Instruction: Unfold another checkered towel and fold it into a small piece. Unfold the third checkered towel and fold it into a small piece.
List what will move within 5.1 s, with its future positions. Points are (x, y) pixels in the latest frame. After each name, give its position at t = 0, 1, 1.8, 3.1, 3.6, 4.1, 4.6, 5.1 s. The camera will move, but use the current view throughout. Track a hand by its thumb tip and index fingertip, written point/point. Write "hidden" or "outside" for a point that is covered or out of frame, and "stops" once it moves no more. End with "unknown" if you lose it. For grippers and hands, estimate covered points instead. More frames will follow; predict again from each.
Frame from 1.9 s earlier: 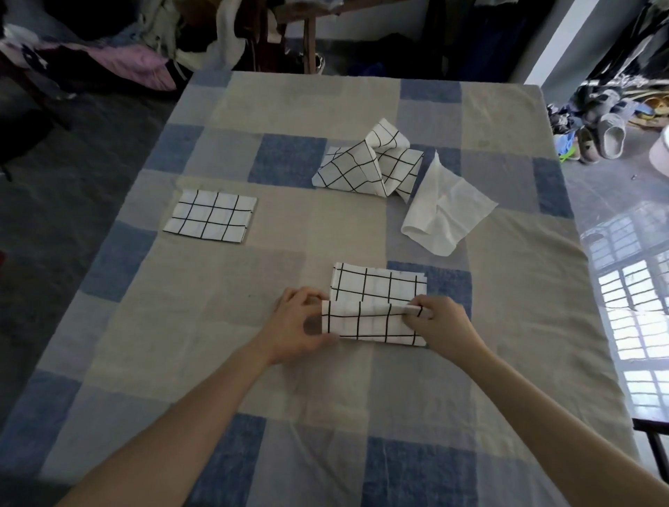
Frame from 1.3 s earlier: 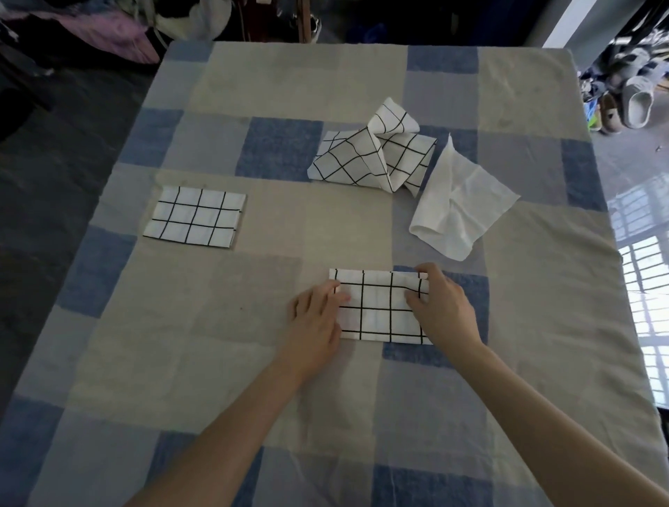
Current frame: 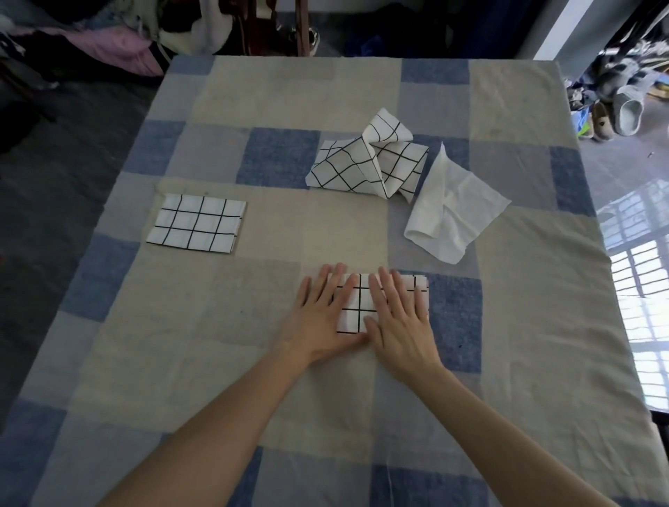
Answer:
white checkered towel: (368, 303) (354, 287) (316, 244) (311, 223) stops
left hand: (370, 332)/(352, 273) (323, 317)/(326, 302) (256, 268)/(282, 263) (267, 280)/(267, 246) (191, 348)/(191, 324) outside outside outside
right hand: (370, 316)/(375, 278) (388, 310)/(378, 303) (354, 272)/(336, 237) (374, 287)/(358, 253) (274, 345)/(279, 309) outside outside outside

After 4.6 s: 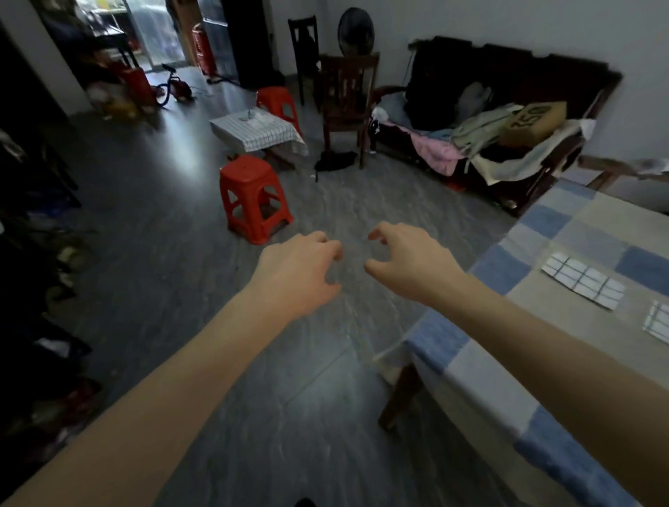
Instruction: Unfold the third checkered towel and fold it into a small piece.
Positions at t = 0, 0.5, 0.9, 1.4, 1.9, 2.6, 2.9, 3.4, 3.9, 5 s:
left hand: (344, 278)/(342, 250) (320, 231)/(320, 220) (364, 138)/(366, 132) (417, 94)/(420, 91) (448, 69)/(454, 67) (540, 51)/(543, 54) (586, 53)/(590, 57) (643, 60)/(647, 64) outside outside
right hand: (364, 260)/(368, 232) (348, 202)/(357, 192) (382, 130)/(390, 126) (431, 87)/(439, 87) (460, 66)/(470, 66) (549, 52)/(559, 52) (592, 57)/(604, 57) (646, 66)/(658, 69) outside outside

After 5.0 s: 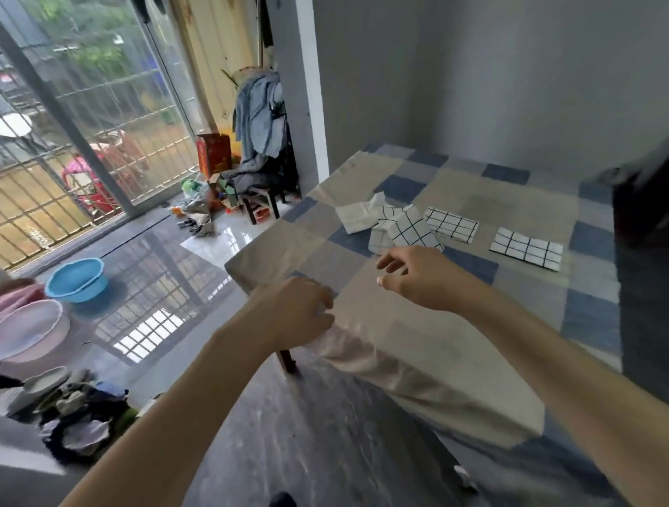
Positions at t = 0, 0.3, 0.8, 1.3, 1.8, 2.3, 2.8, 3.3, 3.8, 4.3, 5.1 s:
white checkered towel: (402, 230) (402, 230) (402, 230) (402, 230) (409, 230) (410, 227) (427, 250) (457, 202) (444, 232) (458, 273) (462, 212)
left hand: (332, 312)/(333, 308) (266, 261)/(273, 257) (327, 248)/(333, 246) (377, 238)/(388, 232) (399, 218)/(410, 217) (378, 199)/(377, 185) (387, 212)/(396, 202) (407, 133)/(411, 134) (394, 162)/(385, 161) (413, 240)/(407, 249) (440, 135)/(439, 139)
right hand: (377, 276)/(377, 267) (349, 244)/(353, 244) (399, 242)/(403, 242) (416, 246)/(418, 246) (404, 230)/(432, 219) (422, 206)/(420, 217) (446, 233)/(452, 230) (527, 174)/(527, 178) (512, 183)/(508, 186) (537, 234)/(522, 253) (544, 168)/(545, 168)

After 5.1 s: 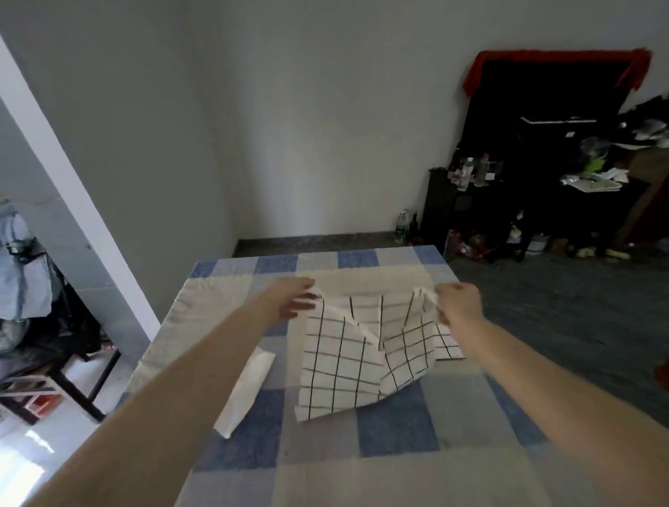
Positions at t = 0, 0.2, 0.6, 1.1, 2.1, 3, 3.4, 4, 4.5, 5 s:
white checkered towel: (366, 347) (369, 193) (365, 254) (355, 437) outside outside outside outside (336, 486) (341, 480)
left hand: (313, 278)/(313, 283) (270, 177)/(276, 182) (280, 332)/(282, 342) outside outside outside outside/(362, 466) (313, 459)/(311, 419) (314, 458)/(310, 418) (318, 461)/(308, 414)
right hand: (437, 288)/(439, 288) (464, 193)/(464, 189) (442, 326)/(438, 325) outside outside outside outside outside (335, 425)/(342, 396) (364, 397)/(373, 372)

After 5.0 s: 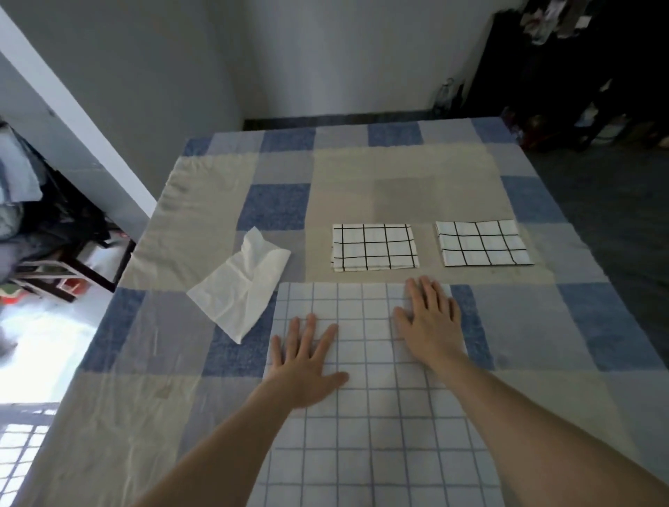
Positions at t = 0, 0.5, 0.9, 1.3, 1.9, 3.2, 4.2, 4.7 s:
white checkered towel: (371, 392) (372, 366) (368, 357) (377, 371) (372, 401) (380, 417) stops
left hand: (345, 373)/(333, 322) (354, 374)/(334, 320) (377, 425)/(395, 386) (378, 363)/(394, 326) (277, 389)/(291, 365) (387, 407)/(388, 364) (343, 387)/(335, 341) (346, 385)/(339, 334)
right hand: (401, 306)/(413, 278) (394, 301)/(394, 281) (378, 268)/(382, 277) (389, 254)/(392, 258) (410, 369)/(412, 370) (422, 453)/(419, 401) (413, 355)/(417, 324) (436, 350)/(432, 331)

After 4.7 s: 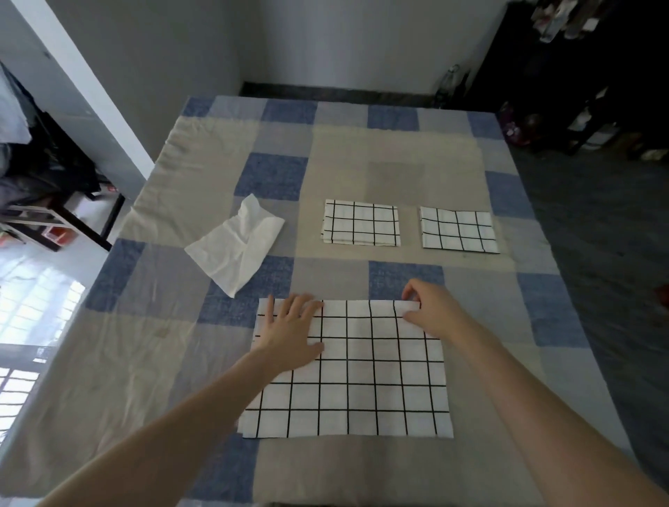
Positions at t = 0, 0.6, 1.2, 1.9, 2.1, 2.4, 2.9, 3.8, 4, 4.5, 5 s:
white checkered towel: (350, 366) (388, 296) (363, 352) (366, 371) (362, 357) (356, 352) (358, 348) (357, 352) (357, 351) (342, 352) (317, 353)
left hand: (325, 339)/(323, 296) (389, 223)/(376, 236) (324, 417)/(314, 407) (301, 408)/(300, 417) (300, 373)/(297, 362) (297, 355)/(292, 340) (349, 389)/(359, 357) (357, 391)/(356, 352) (358, 390)/(357, 351) (332, 403)/(336, 385) (278, 389)/(281, 387)
right hand: (404, 316)/(403, 300) (452, 300)/(457, 285) (433, 446)/(433, 441) (417, 380)/(420, 364) (399, 330)/(407, 315) (395, 318)/(404, 298) (403, 321)/(412, 296) (419, 383)/(436, 359) (407, 371)/(424, 381) (377, 368)/(378, 360) (301, 396)/(307, 384)

